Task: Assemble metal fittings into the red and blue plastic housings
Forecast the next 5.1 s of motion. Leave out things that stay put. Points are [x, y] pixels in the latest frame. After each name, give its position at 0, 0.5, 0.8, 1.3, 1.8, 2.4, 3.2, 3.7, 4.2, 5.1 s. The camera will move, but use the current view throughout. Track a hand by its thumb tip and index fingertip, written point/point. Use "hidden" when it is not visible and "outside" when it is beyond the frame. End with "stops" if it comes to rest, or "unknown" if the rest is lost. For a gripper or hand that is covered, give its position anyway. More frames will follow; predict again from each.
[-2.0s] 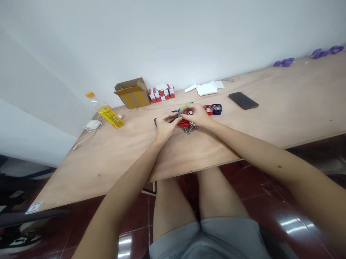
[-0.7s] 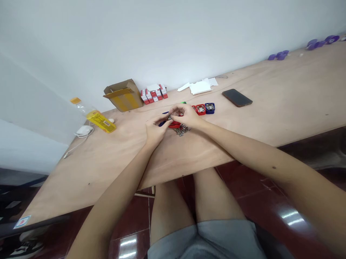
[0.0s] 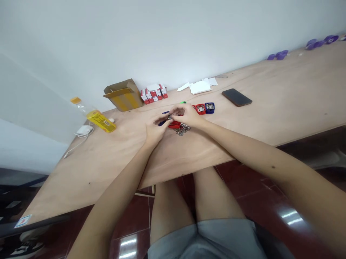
red plastic housing with metal fittings: [175, 124] [175, 125] [175, 124] [174, 124] [173, 123] [174, 136] [174, 136] [175, 136] [177, 135] [178, 134]
left hand: [174, 120]/[169, 115] [174, 121]/[169, 116] [174, 121]/[170, 115] [174, 121]/[169, 116] [173, 118]/[167, 114] [174, 127]/[173, 123] [174, 126]/[172, 123] [174, 126]/[174, 123] [177, 127]/[175, 123] [177, 125]/[175, 122]
right hand: [170, 118]/[170, 114] [171, 119]/[168, 109] [171, 118]/[168, 110] [171, 117]/[168, 104] [174, 112]/[170, 104] [182, 124]/[176, 127] [183, 119]/[180, 123] [184, 119]/[180, 125] [177, 124]/[174, 123] [177, 127]/[170, 122]

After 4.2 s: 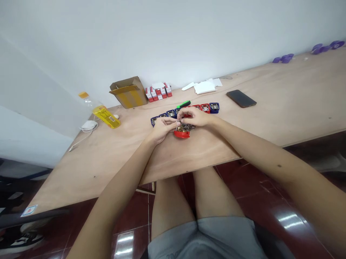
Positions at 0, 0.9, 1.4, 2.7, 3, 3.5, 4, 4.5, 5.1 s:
red plastic housing with metal fittings: [182, 133] [182, 132] [179, 128] [181, 126] stops
left hand: [182, 124]/[179, 121] [182, 123]/[179, 120] [177, 118]/[175, 117] [179, 117]/[177, 114] [179, 118]/[176, 114] [178, 117]/[173, 113] [178, 116]/[174, 114] [178, 117]/[175, 115] [180, 118]/[176, 116]
right hand: [181, 122]/[178, 121] [181, 125]/[175, 119] [184, 115]/[180, 117] [176, 119]/[179, 122] [177, 116]/[177, 118] [179, 114]/[177, 116] [179, 113]/[177, 114] [176, 114]/[176, 118] [176, 117]/[177, 116]

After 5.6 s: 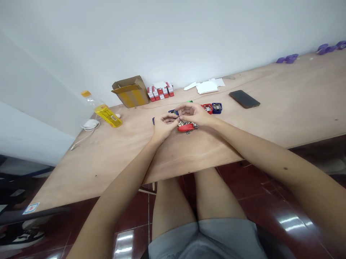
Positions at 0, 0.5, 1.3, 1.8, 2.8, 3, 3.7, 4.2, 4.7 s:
red plastic housing with metal fittings: [186, 127] [174, 122] [182, 133] [184, 136] [163, 137] [159, 135] [151, 125] stops
left hand: [183, 120]/[178, 117] [172, 113]/[169, 112] [184, 126]/[181, 121] [183, 128]/[178, 125] [169, 143]/[168, 139] [166, 141]/[166, 141] [153, 129]/[156, 129] [153, 128]/[153, 128] [162, 133]/[152, 139]
right hand: [179, 119]/[176, 111] [183, 117]/[179, 115] [183, 127]/[182, 122] [187, 125]/[181, 122] [177, 135]/[175, 133] [179, 132]/[178, 133] [179, 130]/[182, 132] [179, 127]/[181, 129] [184, 110]/[192, 120]

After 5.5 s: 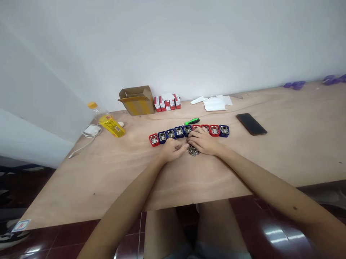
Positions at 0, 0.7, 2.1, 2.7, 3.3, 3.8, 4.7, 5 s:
blue plastic housing with metal fittings: [224, 131] [224, 131] [224, 131] [226, 130] [214, 134] [185, 146] [184, 146] [185, 154]
left hand: [188, 145]/[174, 151] [174, 131]/[177, 143] [176, 126]/[175, 144] [178, 128]/[171, 143] [193, 148]/[188, 142] [185, 158]/[182, 137] [186, 156]/[185, 139] [185, 145]/[183, 142]
right hand: [189, 142]/[186, 143] [206, 130]/[205, 148] [206, 125]/[207, 146] [221, 136]/[218, 128] [210, 143]/[208, 124] [183, 154]/[186, 149] [189, 141]/[189, 140] [186, 142]/[186, 144]

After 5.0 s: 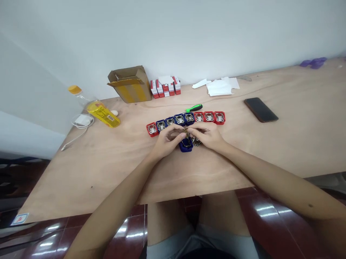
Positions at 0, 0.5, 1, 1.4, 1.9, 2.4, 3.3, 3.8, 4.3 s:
blue plastic housing with metal fittings: [186, 144] [179, 142] [180, 144] [180, 144] [182, 143] [182, 140] [190, 142] [187, 142] [187, 143]
small metal fitting: hidden hidden hidden [207, 129] [206, 121] [187, 125] [185, 128] stops
left hand: [186, 134]/[184, 131] [181, 128]/[180, 131] [181, 129]/[180, 132] [182, 130]/[181, 132] [183, 128]/[180, 132] [181, 127]/[179, 127] [186, 130]/[182, 131] [184, 128]/[181, 128] [186, 130]/[183, 131]
right hand: [187, 131]/[187, 133] [208, 125]/[207, 128] [209, 132]/[205, 131] [209, 132]/[206, 131] [207, 122]/[205, 120] [187, 126]/[189, 123] [186, 128]/[188, 127] [187, 128]/[188, 127] [187, 129]/[187, 132]

